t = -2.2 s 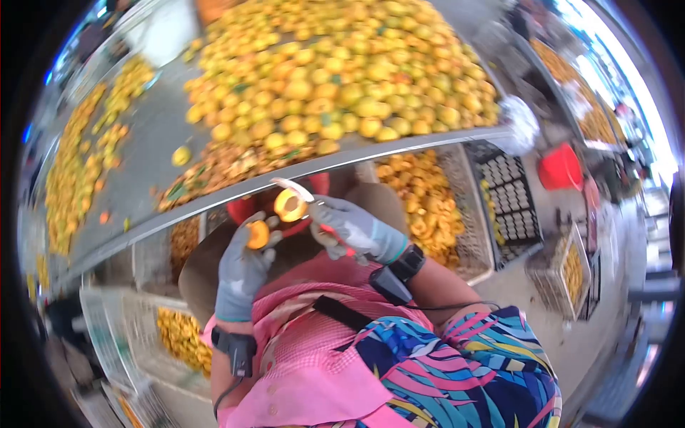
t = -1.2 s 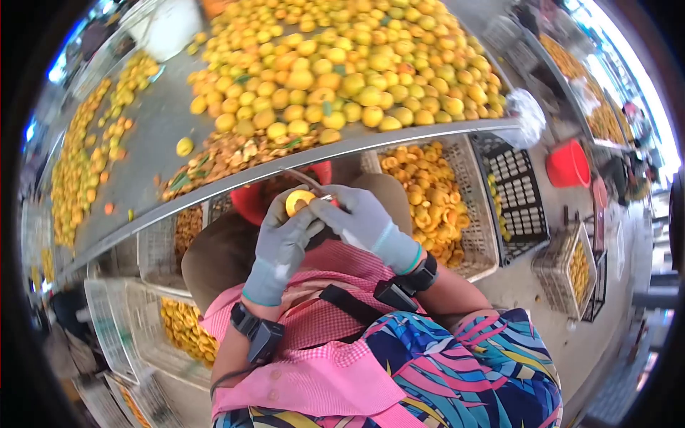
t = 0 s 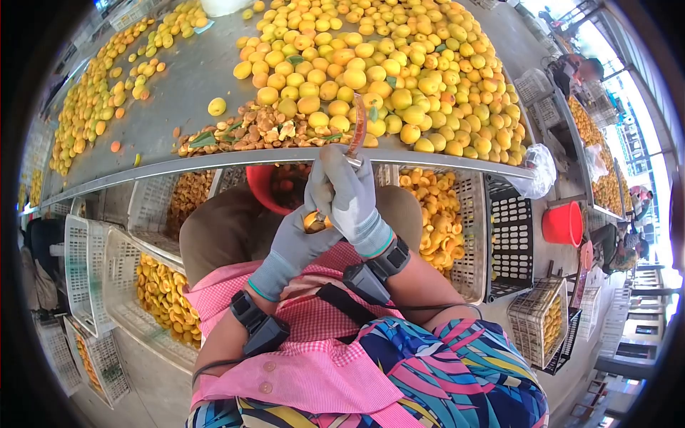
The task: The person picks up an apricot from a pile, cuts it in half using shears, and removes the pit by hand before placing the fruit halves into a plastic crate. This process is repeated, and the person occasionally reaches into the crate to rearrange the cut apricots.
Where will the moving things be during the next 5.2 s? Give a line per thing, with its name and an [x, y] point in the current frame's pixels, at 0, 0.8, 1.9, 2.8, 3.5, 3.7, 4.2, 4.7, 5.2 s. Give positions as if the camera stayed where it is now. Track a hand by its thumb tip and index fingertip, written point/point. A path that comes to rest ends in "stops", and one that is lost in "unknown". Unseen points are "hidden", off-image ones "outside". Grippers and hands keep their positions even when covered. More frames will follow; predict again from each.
red-handled curved pitting knife: [352, 160] [356, 174] [399, 170] hidden hidden [445, 251] [431, 232] [447, 195] [448, 188]
apricot half with pit: [315, 223] [324, 219] [177, 198] [226, 204] [267, 194] [277, 196] [269, 198] [266, 187] [283, 193]
left hand: [344, 233]/[337, 211] [341, 227]/[341, 226] [169, 190]/[182, 185] [222, 191]/[235, 190] [264, 184]/[277, 183] [275, 187]/[286, 185] [267, 189]/[275, 186] [266, 180]/[275, 179] [282, 185]/[289, 186]
right hand: [328, 147]/[327, 188] [367, 144]/[352, 162] [410, 146]/[394, 141] [433, 212]/[433, 208] [443, 262]/[443, 260] [440, 258]/[441, 257] [420, 229]/[431, 226] [435, 190]/[445, 188] [438, 187]/[448, 185]

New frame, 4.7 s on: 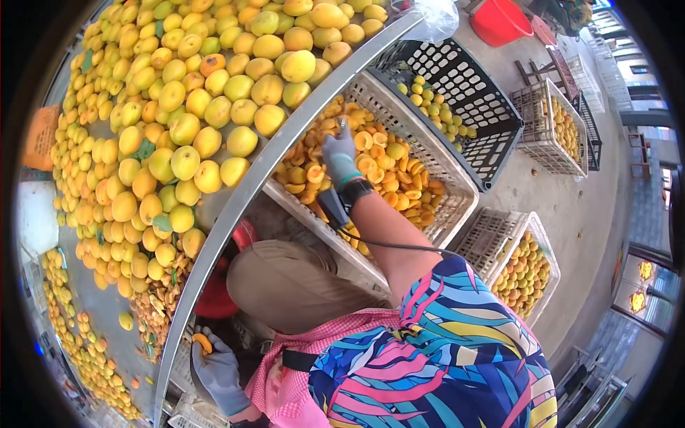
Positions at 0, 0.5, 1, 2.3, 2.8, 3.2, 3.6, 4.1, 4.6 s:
red-handled curved pitting knife: [341, 127] [335, 119] hidden [388, 240] [288, 330] [245, 252] [217, 182] [197, 170] [194, 176]
apricot half with pit: [201, 342] [210, 337] [217, 338] [261, 347] [269, 344] hidden hidden hidden hidden
left hand: [195, 341]/[197, 327] [203, 337]/[208, 324] [209, 337]/[211, 322] [270, 373]/[246, 320] [275, 357]/[233, 324] [204, 359]/[195, 327] [199, 352]/[195, 326] [199, 355]/[196, 333] [204, 354]/[203, 334]
right hand: [323, 139]/[332, 120] [322, 131]/[332, 114] [398, 187]/[403, 177] [373, 236]/[357, 218] [282, 342]/[250, 318] [352, 238]/[351, 199] [205, 208]/[202, 164] [192, 196]/[186, 158] [195, 189]/[200, 167]

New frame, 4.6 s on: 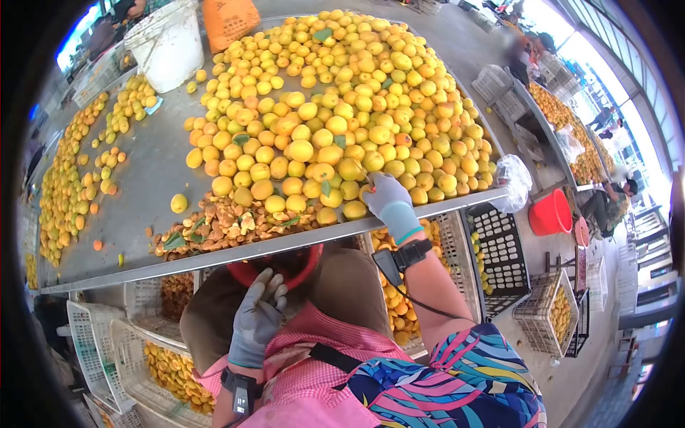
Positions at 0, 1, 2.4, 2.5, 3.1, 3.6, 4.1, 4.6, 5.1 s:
red-handled curved pitting knife: [370, 186] [370, 205] [266, 275] [265, 275] [271, 291] [273, 294] [268, 298] [264, 294] [271, 299]
yellow apricot: [366, 194] hidden [252, 292] [253, 294] [248, 290] [243, 292] [245, 295] [248, 295] [251, 297]
left hand: [258, 285]/[268, 272] [254, 285]/[265, 270] [256, 305]/[251, 275] [257, 305]/[248, 274] [243, 302]/[247, 276] [237, 301]/[245, 277] [240, 306]/[247, 278] [250, 306]/[244, 273] [262, 312]/[252, 279]
right hand: [368, 193]/[374, 185] [354, 214]/[360, 175] [260, 284]/[261, 255] [263, 286]/[260, 252] [268, 276]/[251, 281] [270, 306]/[264, 277] [268, 310]/[262, 273] [266, 309]/[260, 270] [276, 312]/[260, 272]

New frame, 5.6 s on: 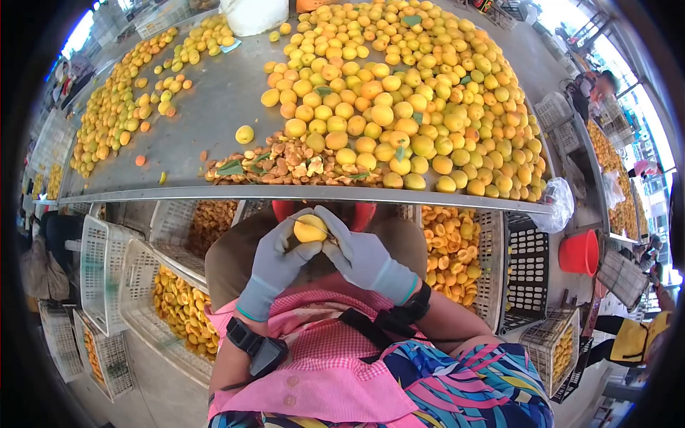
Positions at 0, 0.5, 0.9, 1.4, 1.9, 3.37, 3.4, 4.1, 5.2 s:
red-handled curved pitting knife: [330, 236] [323, 231] [322, 231] [329, 226] [330, 224] [393, 206] [386, 208] [367, 230] [342, 212]
yellow apricot: [310, 229] [305, 221] [305, 220] [314, 213] [315, 216] [324, 251] [322, 252] [318, 253] [322, 271]
left hand: [319, 243]/[313, 215] [315, 231]/[305, 202] [312, 229]/[304, 204] [320, 221]/[309, 199] [326, 222]/[315, 201] [343, 258]/[337, 237] [342, 259]/[335, 237] [340, 257]/[331, 239] [340, 275]/[344, 278]
right hand: [328, 251]/[326, 205] [321, 246]/[325, 201] [320, 243]/[323, 204] [323, 235]/[334, 199] [325, 242]/[332, 201] [382, 191]/[371, 190] [375, 192]/[364, 190] [340, 222]/[339, 209] [343, 186]/[327, 207]

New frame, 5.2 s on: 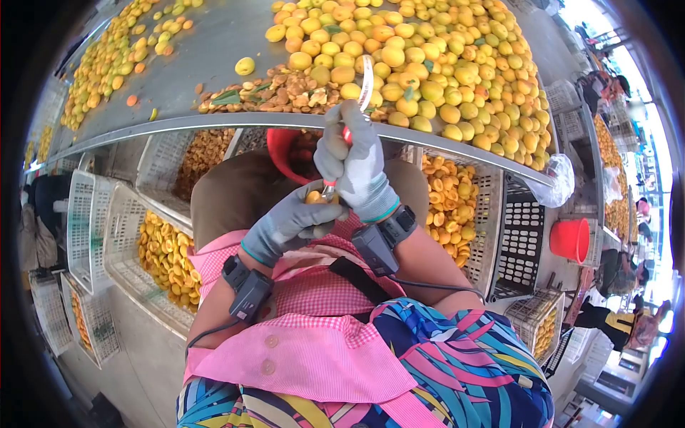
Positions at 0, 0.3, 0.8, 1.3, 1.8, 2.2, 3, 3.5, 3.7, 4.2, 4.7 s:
red-handled curved pitting knife: [349, 131] [351, 125] [305, 158] [343, 165] [310, 166] [308, 163] [332, 177] [262, 120] [290, 149] [459, 174] [414, 82]
yellow apricot: [320, 199] [324, 207] [318, 216] [292, 164] [293, 146] [290, 146] [271, 187] [257, 178] [270, 166] [438, 180] hidden
small apricot scrap: hidden hidden hidden hidden hidden hidden [317, 187] [178, 124] [152, 100] stops
left hand: [340, 203]/[344, 209] [318, 180]/[340, 198] [320, 197]/[332, 205] [273, 138]/[302, 140] [293, 150]/[294, 124] [289, 150]/[287, 124] [264, 180]/[270, 173] [251, 171]/[264, 160] [262, 160]/[279, 148] [338, 150]/[358, 146] [302, 151]/[322, 148]
right hand: [353, 103]/[333, 124] [338, 107]/[321, 127] [279, 170]/[276, 170] [327, 142]/[326, 148] [298, 148]/[297, 148] [293, 165]/[291, 142] [312, 183]/[315, 164] [243, 125]/[249, 104] [273, 164]/[281, 145] [445, 177]/[453, 164] [406, 84]/[418, 76]

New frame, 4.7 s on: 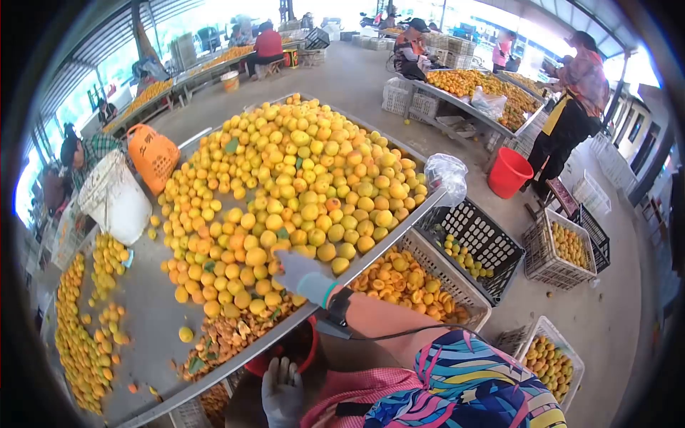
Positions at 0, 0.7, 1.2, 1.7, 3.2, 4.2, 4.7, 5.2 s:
red-handled curved pitting knife: [280, 267] [287, 353] [295, 359] [281, 369] [266, 376] [265, 378] [271, 374] [265, 372]
yellow apricot: hidden [275, 361] [272, 379] [267, 383] [263, 393] [266, 394] [269, 392] [257, 382]
left hand: [264, 373]/[274, 359] [263, 369]/[267, 349] [267, 388]/[263, 372] [267, 390]/[257, 372] [257, 401]/[261, 377] [262, 404]/[260, 380] [268, 399]/[266, 378] [254, 388]/[256, 372]
right hand: [277, 276]/[279, 259] [280, 368]/[274, 348] [279, 373]/[275, 361] [266, 375]/[269, 372] [265, 384]/[250, 365] [268, 386]/[254, 366] [274, 384]/[258, 365] [264, 371]/[254, 359]

